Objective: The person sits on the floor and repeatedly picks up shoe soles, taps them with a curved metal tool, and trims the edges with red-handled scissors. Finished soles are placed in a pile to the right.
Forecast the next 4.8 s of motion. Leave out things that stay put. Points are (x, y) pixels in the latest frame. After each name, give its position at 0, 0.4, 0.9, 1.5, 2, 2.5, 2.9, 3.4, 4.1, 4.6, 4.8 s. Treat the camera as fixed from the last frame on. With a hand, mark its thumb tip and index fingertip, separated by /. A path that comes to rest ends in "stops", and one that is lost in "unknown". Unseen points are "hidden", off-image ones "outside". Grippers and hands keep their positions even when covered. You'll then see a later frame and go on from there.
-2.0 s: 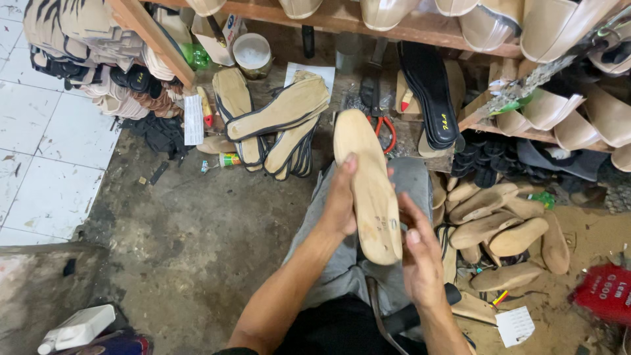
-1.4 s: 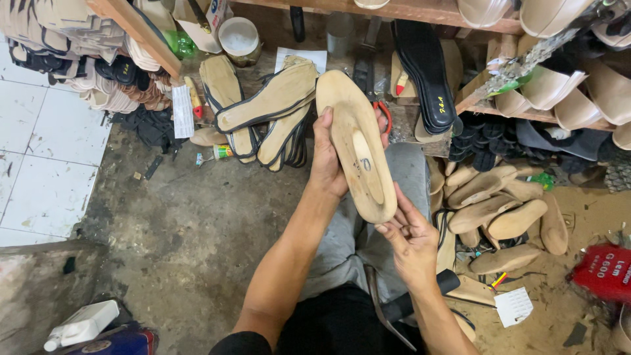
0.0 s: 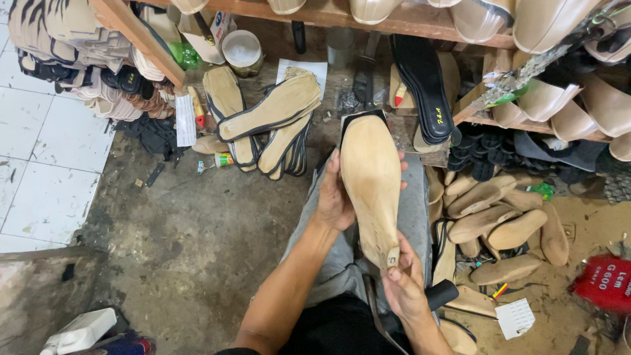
wooden shoe last with black-edged insole: (373, 187) (375, 189) (388, 184) (383, 182) (381, 179) (385, 185) stops
red-handled scissors: (372, 116) (372, 116) (372, 116) (372, 116) (372, 116) (372, 116) (365, 117) (349, 114) (329, 109) stops
left hand: (331, 155)/(385, 138) (333, 157)/(382, 140) (390, 178)/(386, 142) (405, 206)/(416, 178) (382, 183)/(383, 182) (386, 189)/(387, 183) stops
right hand: (392, 271)/(387, 227) (399, 268)/(388, 235) (403, 256)/(379, 223) (421, 223)/(421, 200) (402, 229)/(386, 187) (390, 129)/(388, 123) (364, 131)/(383, 127) (356, 141)/(367, 133) (373, 107)/(364, 107) (367, 110)/(365, 107) (385, 111)/(387, 103)

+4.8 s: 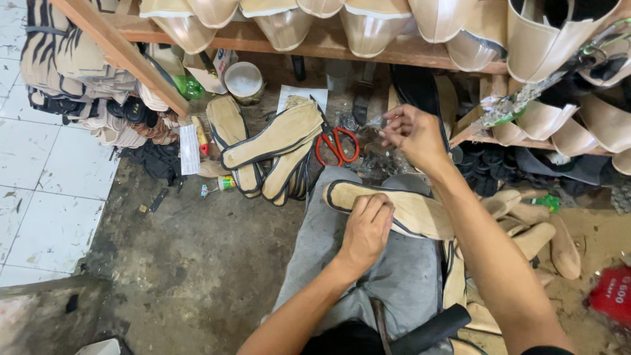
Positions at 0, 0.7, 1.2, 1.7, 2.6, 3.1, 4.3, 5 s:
wooden shoe last with black-edged insole: (389, 208) (384, 207) (387, 210) (384, 207) (387, 208) (385, 206) (357, 161) (357, 162)
curved metal hammer with black handle: (419, 335) (419, 335) (405, 352) (457, 242) (463, 244) (448, 232) (417, 354) (417, 354)
left hand: (393, 215)/(393, 206) (381, 212)/(387, 201) (389, 215)/(391, 203) (389, 212)/(391, 202) (395, 212)/(386, 183) (396, 212)/(387, 183) (337, 154)/(372, 148) (335, 156)/(369, 146)
right hand: (385, 133)/(387, 125) (394, 204)/(406, 175) (430, 354)/(409, 322) (436, 265)/(443, 244) (436, 254)/(436, 241) (427, 246)/(426, 247) (418, 252)/(412, 249) (381, 245)/(382, 227)

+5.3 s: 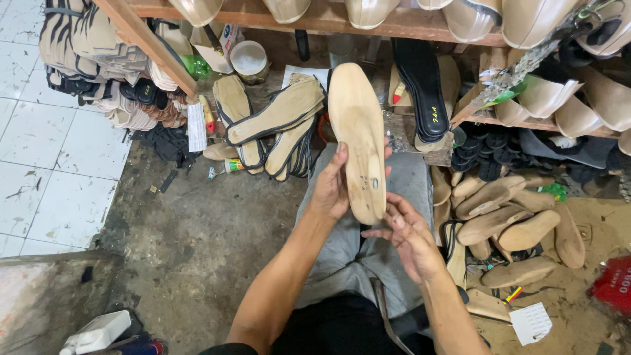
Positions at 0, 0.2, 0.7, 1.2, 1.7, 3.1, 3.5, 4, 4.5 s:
wooden shoe last with black-edged insole: (358, 143) (370, 154) (335, 222) (332, 246) (337, 237) (347, 247) (337, 242) (327, 236) (326, 240)
red-handled scissors: (323, 123) (323, 123) (323, 123) (329, 116) (371, 136) (405, 223) (414, 227) (427, 230) (418, 225)
left hand: (343, 148)/(373, 132) (354, 165)/(367, 139) (324, 177)/(327, 173) (325, 200)/(328, 197) (330, 188)/(332, 183) (363, 213)/(367, 195) (366, 228)/(369, 210) (361, 229)/(366, 212) (365, 231)/(368, 215)
right hand: (391, 221)/(379, 196) (378, 237)/(378, 197) (372, 177)/(370, 179) (339, 135)/(346, 111) (361, 159)/(375, 146) (390, 238)/(408, 230) (394, 239)/(418, 228) (423, 243)/(437, 235) (412, 237)/(427, 231)

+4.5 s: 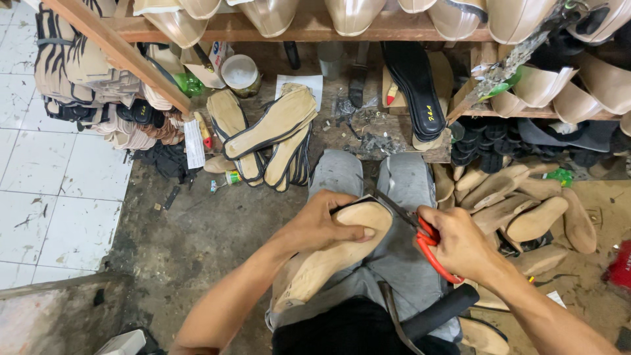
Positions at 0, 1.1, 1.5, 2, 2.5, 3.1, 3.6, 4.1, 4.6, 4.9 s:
wooden shoe last with black-edged insole: (330, 248) (389, 221) (304, 148) (307, 148) (313, 139) (312, 144) (318, 182) (333, 191) (390, 181) (457, 203)
red-handled scissors: (419, 232) (469, 196) (399, 225) (396, 223) (404, 226) (399, 223) (364, 137) (338, 123) stops
left hand: (368, 237)/(370, 220) (385, 286)/(390, 238) (351, 185)/(338, 161) (358, 191)/(338, 162) (358, 194)/(344, 163) (355, 200)/(342, 165) (347, 224)/(334, 197) (356, 234)/(348, 208) (403, 236)/(398, 208) (371, 207)/(363, 177)
right hand: (416, 238)/(432, 231) (437, 214)/(439, 205) (392, 233)/(379, 227) (373, 228)/(386, 217) (383, 237)/(395, 236) (391, 226)/(403, 233) (367, 156)/(378, 140) (347, 134)/(350, 120) (409, 244)/(400, 231) (465, 271)/(453, 257)

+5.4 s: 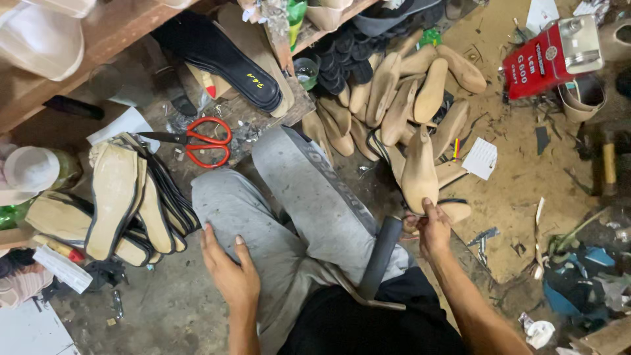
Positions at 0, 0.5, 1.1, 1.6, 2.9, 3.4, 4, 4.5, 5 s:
wooden shoe last with black-edged insole: (420, 173) (457, 203) (442, 192) stops
brown wooden shoe last: (335, 115) (335, 115) (335, 115) (335, 115) (337, 117) (351, 139) (351, 172) stops
wooden shoe last with dark smudges: hidden hidden hidden hidden hidden (354, 117) (354, 117) (353, 122) (360, 129)
left hand: (239, 241)/(207, 226) (239, 240)/(207, 226) (232, 250)/(201, 237) (224, 261)/(193, 249) (226, 266)/(195, 253) (229, 260)/(199, 248) (280, 183)/(276, 164) (309, 133)/(313, 120) (316, 124)/(319, 109)
right hand: (427, 198)/(418, 196) (459, 196)/(445, 191) (404, 181)/(403, 182) (403, 137)/(416, 125) (345, 128)/(349, 120) (359, 169)/(355, 154) (345, 141)/(338, 134) (332, 96)/(371, 80) (361, 149)/(355, 154)

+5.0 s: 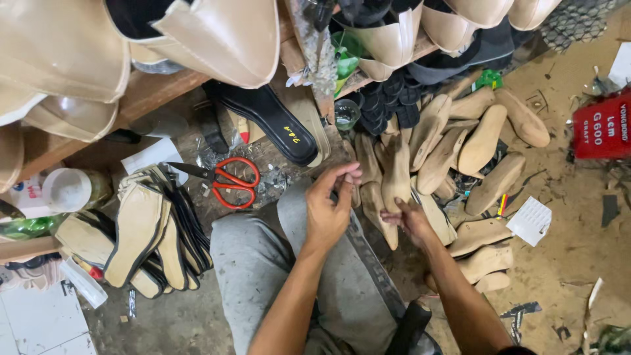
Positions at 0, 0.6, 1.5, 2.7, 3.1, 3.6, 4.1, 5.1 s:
wooden shoe last with dark smudges: (396, 176) (360, 228) (282, 252) (268, 274) (267, 277) (273, 263) (281, 249) (271, 273)
tan wooden shoe last: (445, 186) (445, 186) (445, 186) (445, 186) (442, 192) (449, 184) (418, 191) (391, 214)
left hand: (350, 177)/(356, 163) (286, 189)/(315, 161) (220, 275)/(231, 247) (192, 283)/(190, 263) (188, 276)/(193, 257) (215, 301)/(198, 283) (229, 279)/(213, 261) (182, 274)/(188, 253)
right hand: (394, 193)/(387, 195) (410, 243)/(401, 233) (355, 205)/(351, 199) (446, 178)/(453, 158) (434, 178)/(443, 166) (424, 202)/(465, 190) (403, 216)/(429, 188) (435, 129)/(441, 114)

